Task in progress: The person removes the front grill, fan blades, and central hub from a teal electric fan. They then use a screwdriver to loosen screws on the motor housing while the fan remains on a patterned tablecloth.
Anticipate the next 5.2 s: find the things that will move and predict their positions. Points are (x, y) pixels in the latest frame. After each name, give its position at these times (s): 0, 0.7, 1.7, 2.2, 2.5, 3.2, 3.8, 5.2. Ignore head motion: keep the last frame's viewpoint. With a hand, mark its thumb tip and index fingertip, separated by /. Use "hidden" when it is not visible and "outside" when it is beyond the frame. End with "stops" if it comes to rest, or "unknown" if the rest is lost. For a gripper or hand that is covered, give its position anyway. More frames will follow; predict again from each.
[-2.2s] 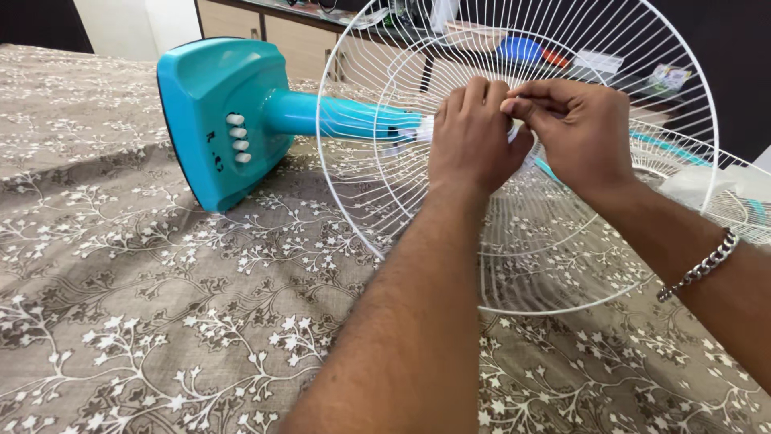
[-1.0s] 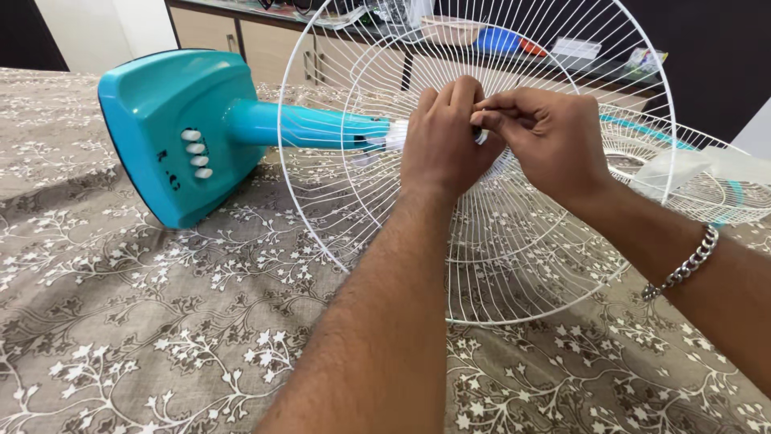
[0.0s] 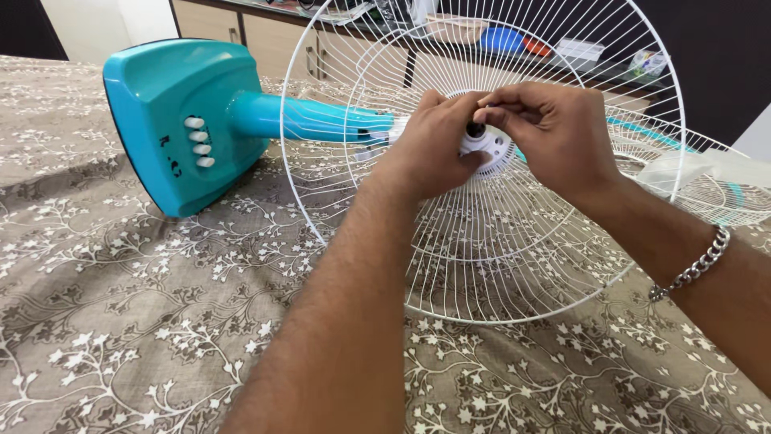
white plastic locking ring: (472, 130) (470, 130) (473, 125) (474, 112) (476, 109) (471, 123) (475, 129) (474, 128)
left hand: (485, 164)/(489, 103) (489, 163)/(482, 97) (488, 144)/(475, 99) (494, 122)/(472, 81) (493, 116)/(472, 74) (485, 154)/(488, 86) (501, 150)/(483, 94) (491, 152)/(478, 93)
right hand: (487, 113)/(486, 101) (486, 111)/(483, 101) (487, 102)/(482, 89) (486, 90)/(483, 81) (490, 85)/(486, 78) (488, 101)/(487, 91) (485, 107)/(484, 100) (489, 111)/(487, 101)

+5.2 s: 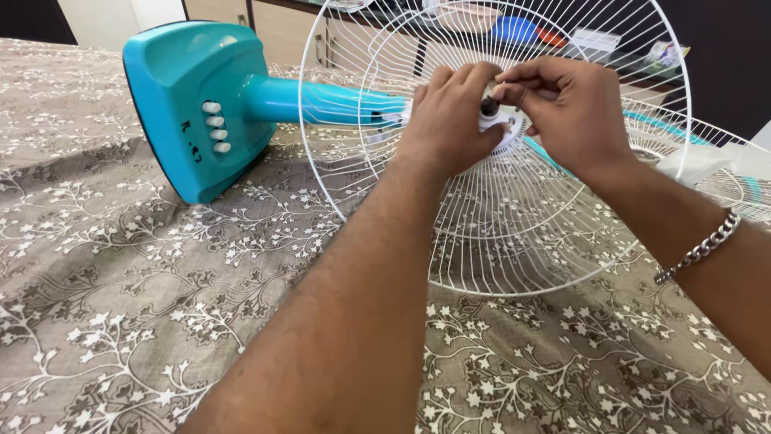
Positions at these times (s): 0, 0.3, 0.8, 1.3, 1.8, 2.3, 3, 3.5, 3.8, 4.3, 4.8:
left hand: (505, 136)/(494, 74) (498, 136)/(491, 87) (506, 135)/(490, 88) (499, 145)/(495, 99) (510, 144)/(483, 92) (512, 118)/(496, 89) (508, 131)/(504, 89) (496, 147)/(505, 92) (500, 135)/(501, 88) (504, 136)/(508, 81) (513, 126)/(501, 79)

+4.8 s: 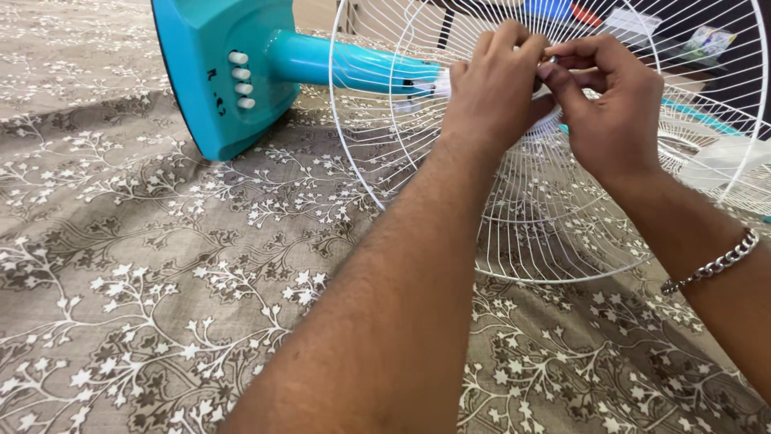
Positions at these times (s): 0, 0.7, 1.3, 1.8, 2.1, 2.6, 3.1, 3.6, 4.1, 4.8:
left hand: (549, 104)/(541, 52) (538, 125)/(544, 68) (545, 89)/(522, 50) (525, 116)/(537, 65) (542, 125)/(538, 72) (548, 111)/(545, 41) (549, 115)/(540, 52) (536, 116)/(530, 54) (537, 116)/(544, 57) (527, 114)/(547, 57)

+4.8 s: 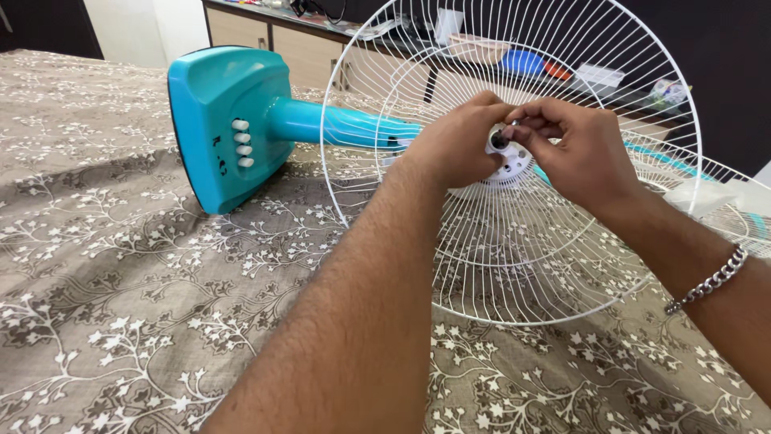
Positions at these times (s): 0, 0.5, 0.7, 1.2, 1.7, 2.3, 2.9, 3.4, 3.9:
white plastic locking ring: (499, 141) (500, 143) (500, 136) (502, 136) (501, 124) (499, 125) (512, 139) stops
left hand: (501, 165)/(515, 116) (514, 167)/(514, 102) (514, 158)/(512, 106) (514, 161)/(516, 88) (522, 148)/(482, 130) (508, 147)/(478, 91) (531, 156)/(521, 65) (524, 165)/(525, 68) (519, 163)/(521, 68)
right hand: (514, 132)/(510, 120) (514, 130)/(510, 116) (519, 124)/(515, 110) (522, 118)/(518, 104) stops

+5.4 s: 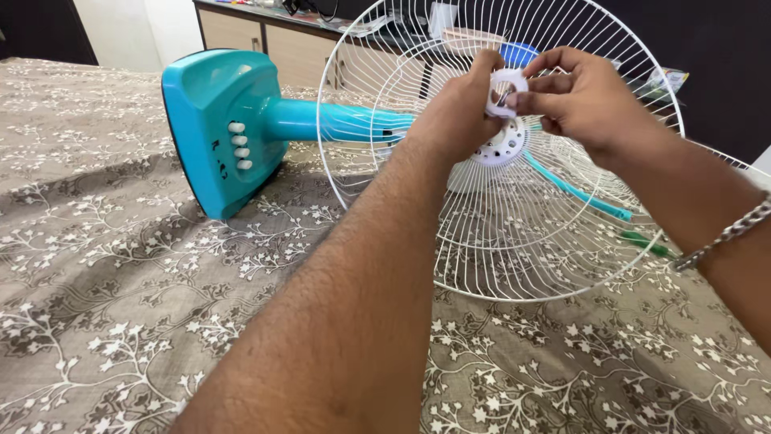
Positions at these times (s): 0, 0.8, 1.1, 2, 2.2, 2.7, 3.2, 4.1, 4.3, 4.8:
white wire fan grill: (496, 133) (496, 133) (496, 133) (501, 132) (507, 134) (526, 116) (528, 103) (657, 81) (669, 127) (671, 160)
white plastic locking ring: (506, 93) (550, 58) (682, 53) (599, 267) stops
left hand: (507, 125)/(501, 62) (514, 115)/(513, 74) (513, 113)/(503, 100) (521, 110)/(522, 81) (513, 124)/(524, 72) (518, 126)/(556, 43) (521, 112)/(566, 21) (439, 69)/(459, 20) (431, 173)/(476, 103) (448, 239)/(490, 156)
right hand: (522, 92)/(527, 75) (557, 68)/(547, 73) (694, 77)/(697, 73) (656, 187)/(613, 186) (684, 179)/(640, 165) (729, 169)/(676, 166) (735, 159)/(696, 162) (751, 155)/(702, 169) (770, 155)/(727, 191) (753, 163)/(740, 200)

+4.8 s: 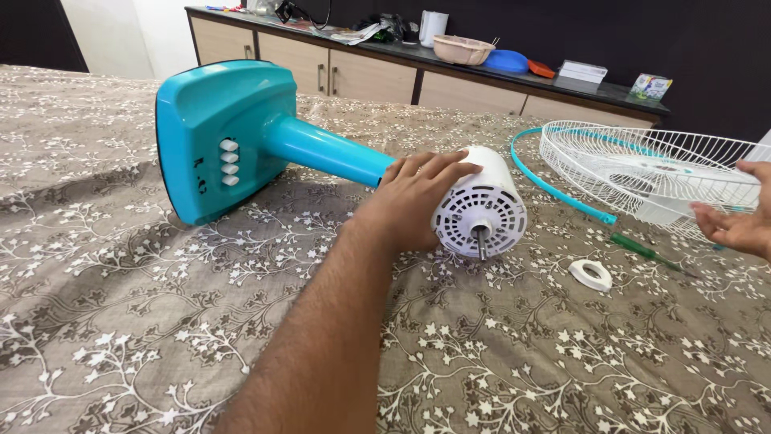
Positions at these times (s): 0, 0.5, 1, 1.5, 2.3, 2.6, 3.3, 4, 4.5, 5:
green-handled screwdriver: (652, 254) (652, 254) (636, 218) (572, 204) (539, 210) (568, 195) (570, 158) (548, 153) (542, 151) (551, 153)
left hand: (438, 247)/(478, 166) (439, 232)/(474, 170) (448, 234)/(469, 158) (468, 188)/(459, 120) (493, 218)/(461, 139) (494, 217)/(453, 138) stops
right hand: (735, 171)/(725, 206) (657, 221)/(659, 217) (627, 229)/(627, 225) (576, 175)/(550, 187) (551, 193)/(537, 192) (578, 187)/(576, 187) (583, 153)/(595, 152) (561, 142)/(580, 123) (559, 144)/(572, 120) (568, 155)/(591, 129)

